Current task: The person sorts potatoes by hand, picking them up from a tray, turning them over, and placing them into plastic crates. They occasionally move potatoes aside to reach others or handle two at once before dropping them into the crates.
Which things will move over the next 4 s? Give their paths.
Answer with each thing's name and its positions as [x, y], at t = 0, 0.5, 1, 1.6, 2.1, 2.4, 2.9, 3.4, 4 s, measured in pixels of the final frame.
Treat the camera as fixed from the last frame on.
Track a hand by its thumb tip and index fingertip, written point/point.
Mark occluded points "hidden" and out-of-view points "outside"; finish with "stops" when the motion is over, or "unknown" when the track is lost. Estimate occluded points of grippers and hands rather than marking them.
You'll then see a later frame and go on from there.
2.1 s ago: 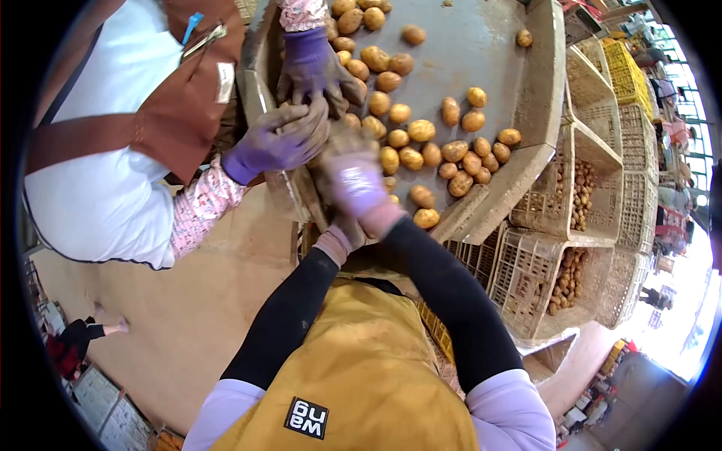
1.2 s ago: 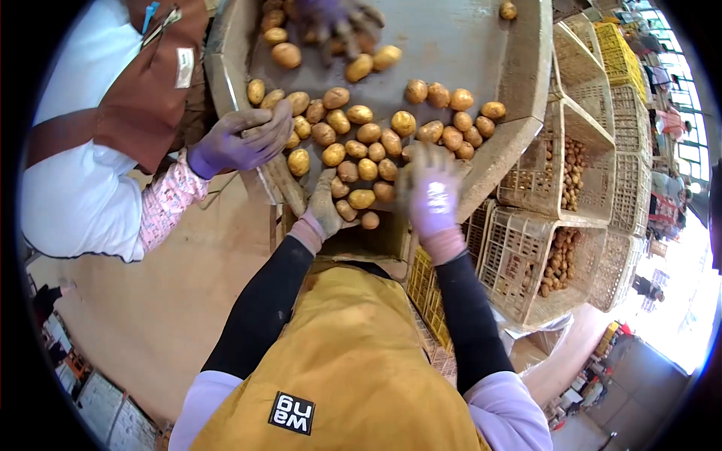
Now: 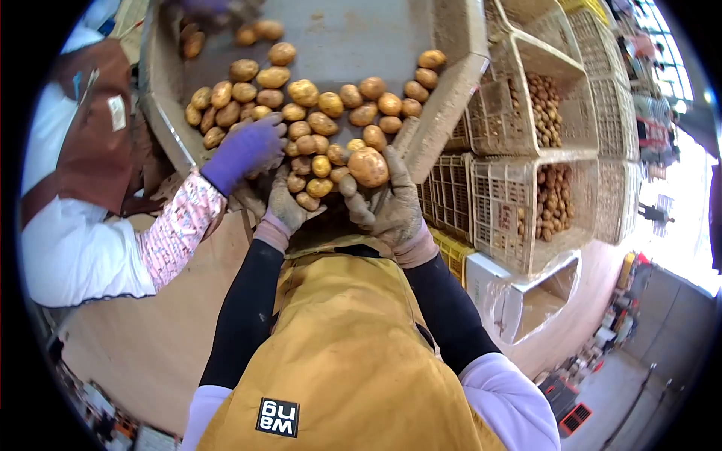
round brown potato: [368, 167] [564, 283] hidden hidden hidden hidden hidden hidden hidden
golden oval potato: hidden hidden [298, 93] [288, 94] [500, 191] hidden hidden hidden hidden
right hand: [386, 159]/[354, 152] [566, 277]/[573, 273] [319, 150]/[334, 111] [296, 100]/[284, 78] [506, 191]/[496, 184] [550, 280]/[565, 274] [312, 141]/[312, 121] [297, 179]/[291, 148] [338, 153]/[343, 139]

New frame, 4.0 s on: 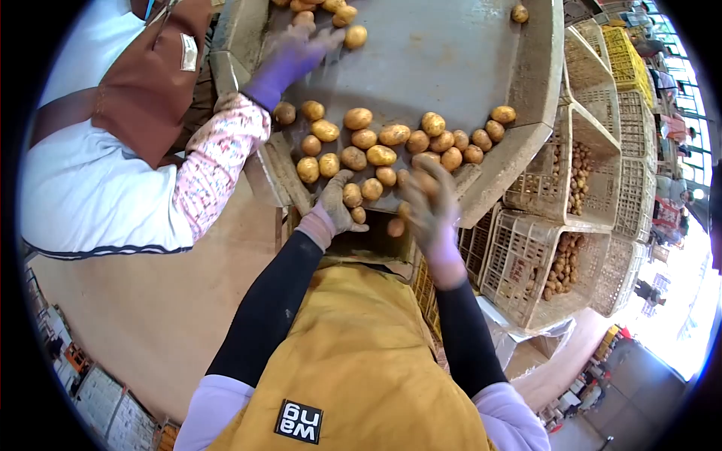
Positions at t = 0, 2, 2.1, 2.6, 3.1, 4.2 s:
large yellow potato: hidden [392, 113] [392, 113] [381, 149] [398, 125] [452, 123]
round golden potato: hidden hidden hidden hidden [457, 129] [458, 152]
left hand: [346, 170]/[358, 176] [331, 160]/[364, 158] [335, 160]/[368, 160] [341, 162]/[368, 166] stops
right hand: [412, 183]/[419, 171] [356, 188]/[364, 157] [365, 191]/[377, 163] [375, 167]/[399, 130] [387, 135]/[396, 111] [448, 126]/[449, 112]

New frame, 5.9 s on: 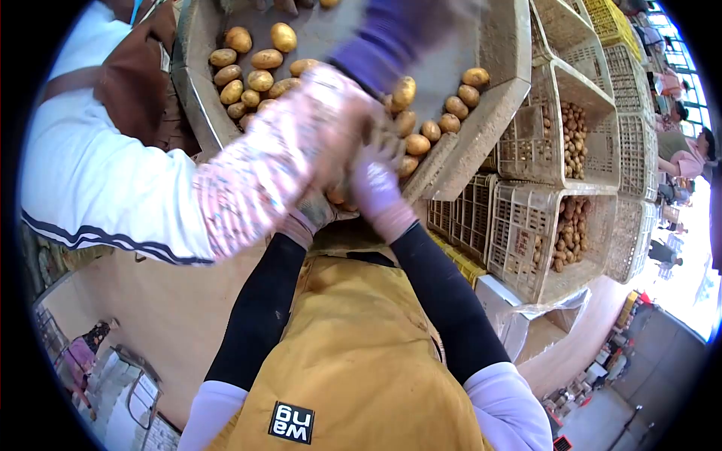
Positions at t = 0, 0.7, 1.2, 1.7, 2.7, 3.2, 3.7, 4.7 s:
left hand: [369, 143]/[399, 135] [311, 152]/[348, 153] [313, 153]/[341, 163] [315, 157]/[342, 162] [314, 153]/[342, 160] [315, 157]/[343, 151] [315, 155]/[339, 162] [315, 157]/[340, 165]
right hand: [346, 174]/[358, 130] [339, 191]/[345, 154] [351, 150]/[352, 118] [348, 147]/[349, 117] [350, 165]/[355, 134] [327, 176]/[318, 149] [427, 71]/[432, 60] [367, 80]/[359, 54]

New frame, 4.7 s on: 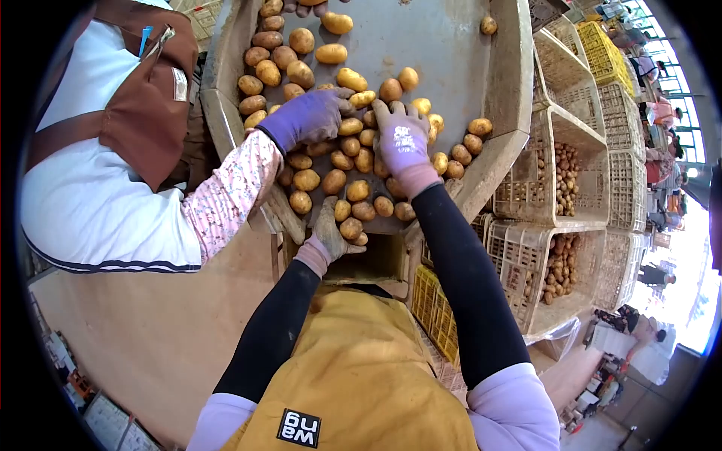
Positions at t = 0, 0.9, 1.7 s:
oval brown potato: [390, 91] [474, 175] hidden
right hand: [385, 127]/[380, 101] [493, 182]/[480, 160] [329, 196]/[334, 164]

